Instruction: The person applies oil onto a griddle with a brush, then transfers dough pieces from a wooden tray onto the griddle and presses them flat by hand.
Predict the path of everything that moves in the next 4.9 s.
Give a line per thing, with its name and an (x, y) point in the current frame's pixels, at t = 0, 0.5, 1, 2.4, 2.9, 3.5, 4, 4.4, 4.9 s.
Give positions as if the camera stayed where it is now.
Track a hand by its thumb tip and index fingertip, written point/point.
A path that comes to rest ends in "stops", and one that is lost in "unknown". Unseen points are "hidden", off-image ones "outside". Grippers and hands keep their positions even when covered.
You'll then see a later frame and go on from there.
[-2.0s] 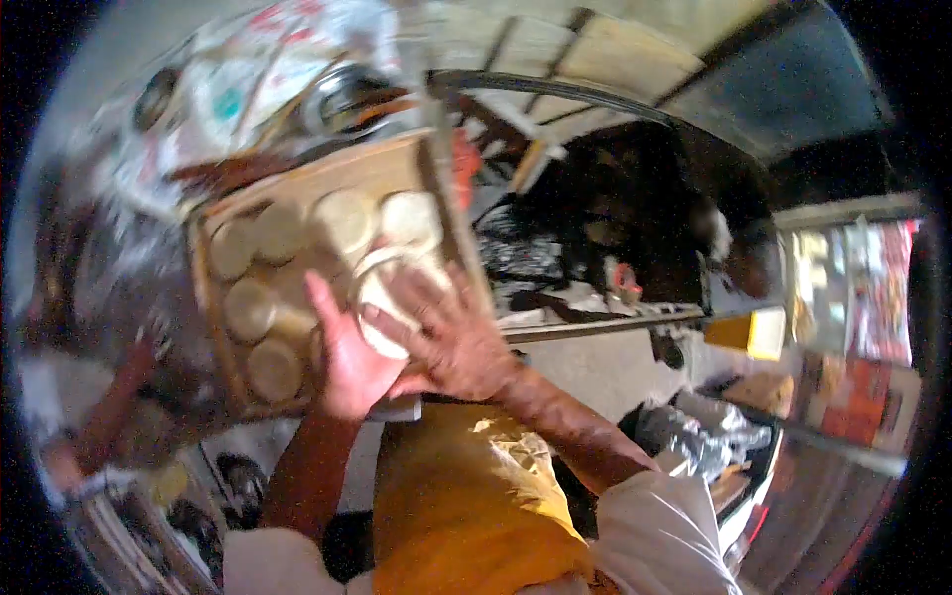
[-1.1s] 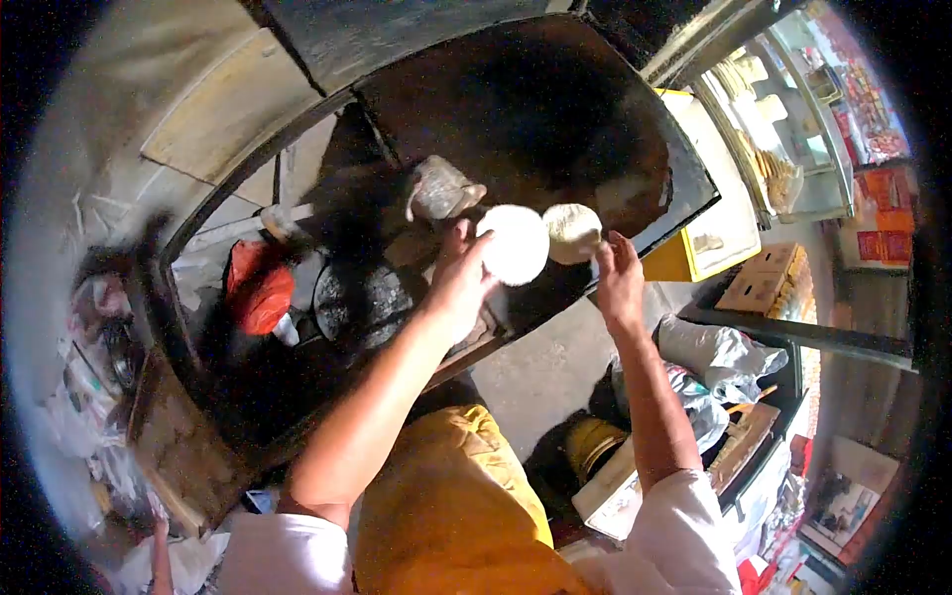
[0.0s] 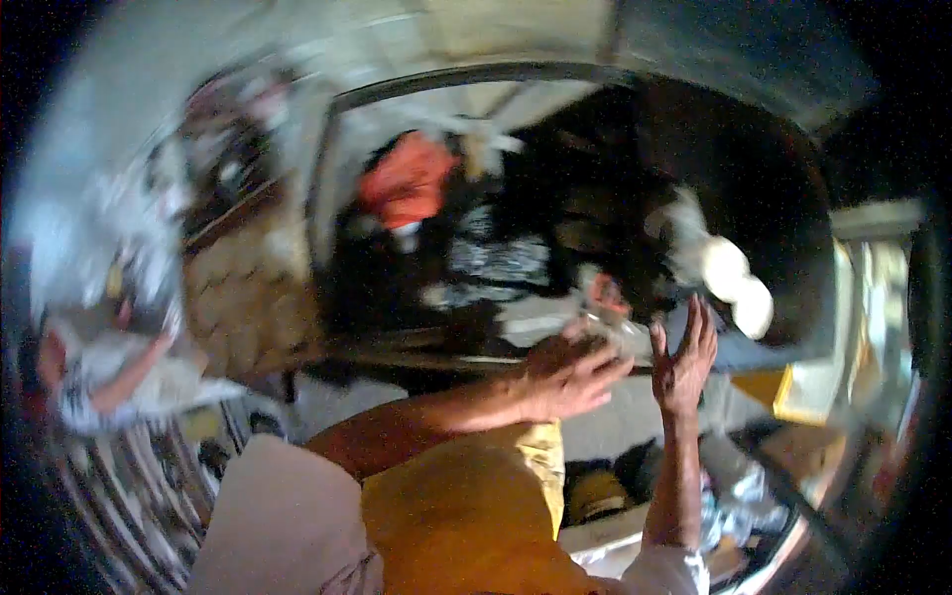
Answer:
round dough piece: hidden (215, 348) (222, 350) (211, 349) (242, 337) (671, 267) (719, 187) (713, 187) (708, 184)
round dough piece: hidden (257, 325) (264, 328) (247, 336) (249, 341) (723, 358) (779, 312) stops
left hand: (601, 398)/(623, 360) (249, 361)/(246, 345) (243, 348)/(245, 333) (213, 345)/(219, 334) (212, 305)/(253, 311) (674, 235)/(680, 238) (716, 237)/(725, 183) (716, 230)/(730, 186) (710, 297)/(735, 257)
right hand: (653, 329)/(694, 298) (286, 356)/(277, 331) (273, 320)/(267, 298) (246, 329)/(251, 312) (257, 380)/(231, 344) (746, 365)/(740, 355) (786, 344)/(794, 341) (759, 320)/(784, 311) (723, 323)/(755, 302)

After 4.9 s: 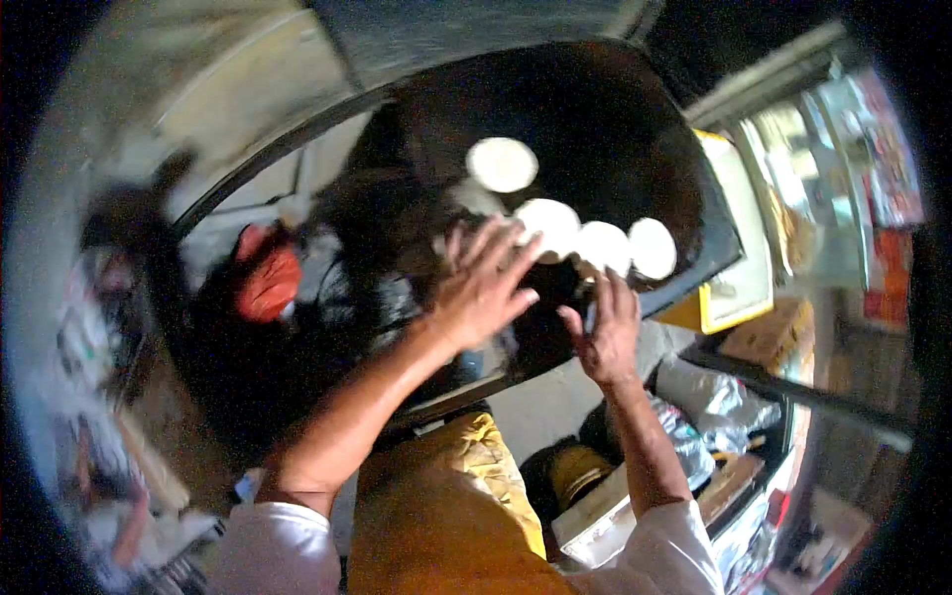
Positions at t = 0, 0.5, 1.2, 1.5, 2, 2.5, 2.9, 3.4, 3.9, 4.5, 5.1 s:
round dough piece: (181, 496) (181, 496) (184, 500) (180, 500) (177, 471) (188, 473) (187, 484) (175, 459) (394, 274) (519, 106) (519, 106)
round dough piece: (157, 409) (157, 409) (159, 409) (155, 421) (152, 422) (171, 427) (163, 439) (165, 475) (483, 299) (595, 125) (568, 86)
left hand: (525, 296)/(533, 241) (233, 493)/(227, 477) (176, 495)/(171, 488) (177, 500)/(173, 491) (165, 484)/(163, 474) (173, 479)/(167, 471) (168, 486)/(172, 473) (135, 455)/(147, 441) (352, 242)/(387, 240) (430, 219)/(433, 206) (368, 344)/(371, 332)
right hand: (560, 311)/(594, 268) (253, 478)/(235, 459) (154, 401)/(159, 382) (151, 415)/(155, 403) (148, 418)/(152, 410) (166, 417)/(168, 410) (149, 420)/(153, 420) (185, 491)/(158, 480) (496, 292)/(493, 286) (616, 119)/(606, 114) (493, 126)/(519, 104)

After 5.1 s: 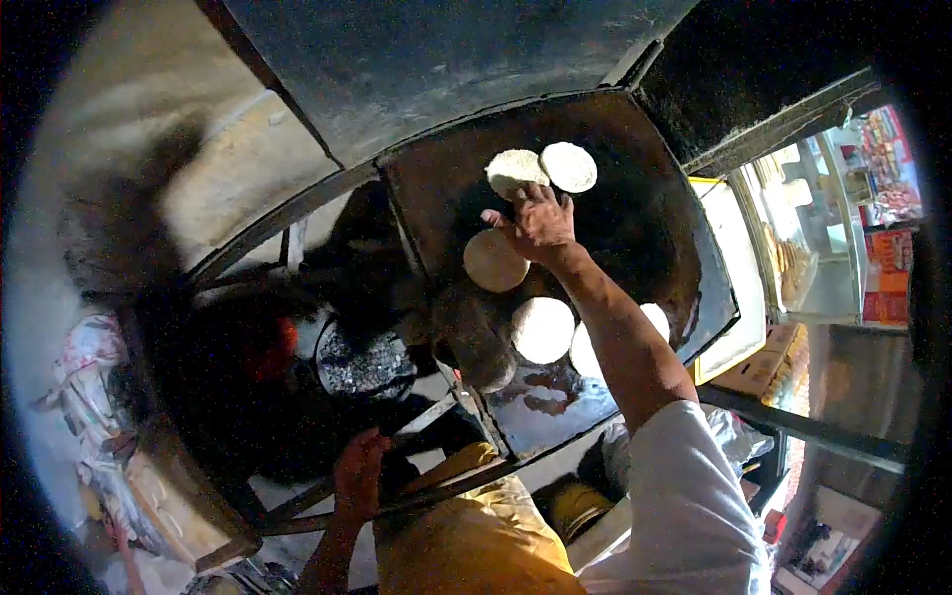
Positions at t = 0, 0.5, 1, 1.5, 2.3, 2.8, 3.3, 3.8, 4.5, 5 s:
round dough piece: (186, 478) (186, 478) (186, 478) (190, 481) (205, 510) (223, 508) (207, 487) (194, 515) (401, 454) (578, 217)
round dough piece: (155, 484) (155, 484) (155, 484) (155, 484) (179, 504) (189, 508) (201, 516) (188, 526) (377, 496) (541, 359)
left hand: (376, 450)/(376, 433) (337, 469)/(342, 449) (230, 527)/(228, 510) (169, 532)/(162, 523) (168, 510)/(164, 502) (185, 518)/(179, 512) (193, 522)/(186, 516) (166, 535)/(174, 517) (340, 480)/(377, 476) (531, 346)/(525, 320)
right hand: (488, 218)/(515, 185) (495, 200)/(535, 164) (241, 503)/(227, 476) (182, 498)/(168, 485) (187, 521)/(187, 512) (205, 514)/(205, 505) (179, 488)/(182, 487) (168, 539)/(170, 518) (410, 468)/(404, 457) (627, 299)/(631, 281)

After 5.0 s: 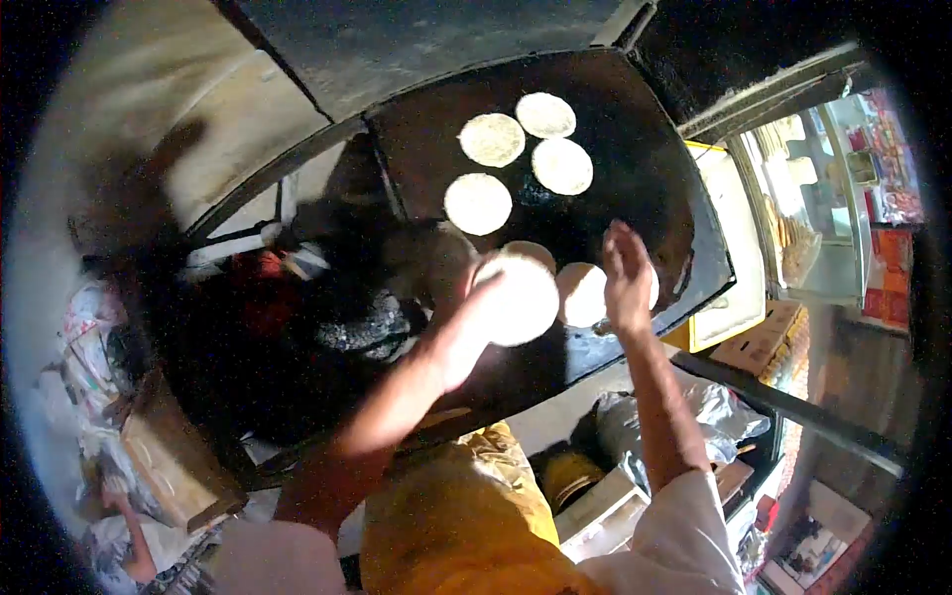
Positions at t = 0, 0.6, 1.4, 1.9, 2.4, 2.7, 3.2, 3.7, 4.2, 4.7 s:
round dough piece: (515, 299) (554, 215) (549, 223) stops
round dough piece: (143, 456) (143, 456) (143, 456) (143, 456) (141, 454) (154, 439) (148, 451) (158, 472) (172, 480) (171, 486)
round dough piece: (164, 485) (164, 485) (164, 485) (164, 485) (164, 485) (164, 487) (175, 480) (190, 475) (194, 468) (170, 474)
left hand: (499, 278)/(498, 257) (526, 311)/(519, 265) (314, 341)/(351, 305) (192, 494)/(191, 472) (145, 465)/(139, 456) (147, 439)/(143, 429) (140, 444)/(133, 434) (153, 472)/(147, 465) (169, 485)/(163, 476) (156, 494)/(159, 471)
right hand: (607, 243)/(614, 228) (550, 257)/(569, 225) (348, 412)/(354, 338) (185, 498)/(181, 479) (160, 479)/(166, 475) (158, 480)/(164, 480) (172, 480)/(176, 474) (185, 473)/(187, 463) (189, 463)/(188, 458) (153, 473)/(155, 467)

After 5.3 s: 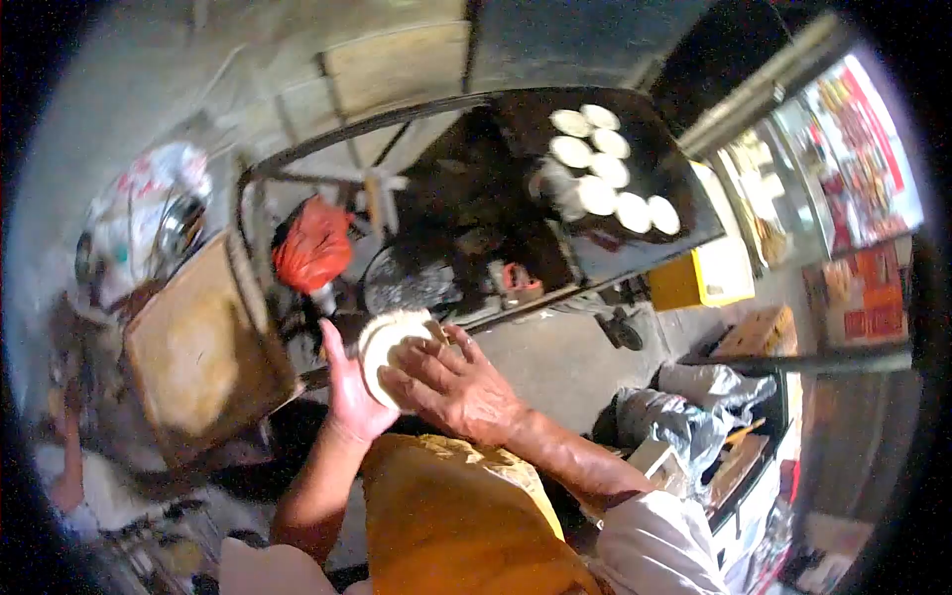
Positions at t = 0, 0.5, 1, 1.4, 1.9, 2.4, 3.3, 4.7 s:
round dough piece: (663, 214) (663, 214) (663, 214) (663, 214) (672, 191) (673, 188) (665, 194) (665, 194)
round dough piece: (396, 354) (607, 289) (648, 163) stops
round dough piece: (408, 364) (657, 324) (683, 243) (660, 142) (658, 110) (644, 129) (630, 133) (630, 133)
left hand: (320, 322)/(408, 313) (619, 261)/(630, 268) (636, 167)/(631, 151) (643, 169)/(644, 151) (653, 163)/(656, 147) (639, 155)/(642, 146) (613, 160)/(621, 139) (611, 151)/(606, 122)
right hand: (416, 400)/(389, 369) (676, 317)/(666, 316) (693, 241)/(686, 241) (684, 178)/(684, 177) (666, 199)/(678, 192) (669, 191)/(679, 188) (653, 190)/(661, 182) (662, 202)/(672, 192)

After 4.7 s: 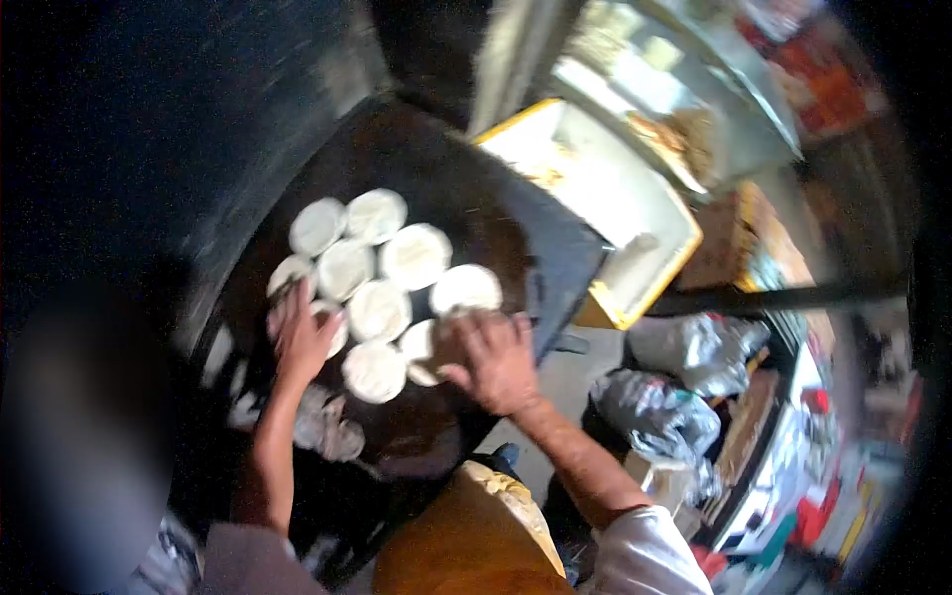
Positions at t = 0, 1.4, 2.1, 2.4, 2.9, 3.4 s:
left hand: (342, 321)/(311, 279) outside/(738, 548) outside/(526, 570) outside/(428, 587) outside outside
right hand: (444, 369)/(462, 317) (704, 485)/(675, 466) outside/(527, 590) (577, 539)/(576, 535) (539, 540)/(543, 541) (519, 568)/(524, 565)

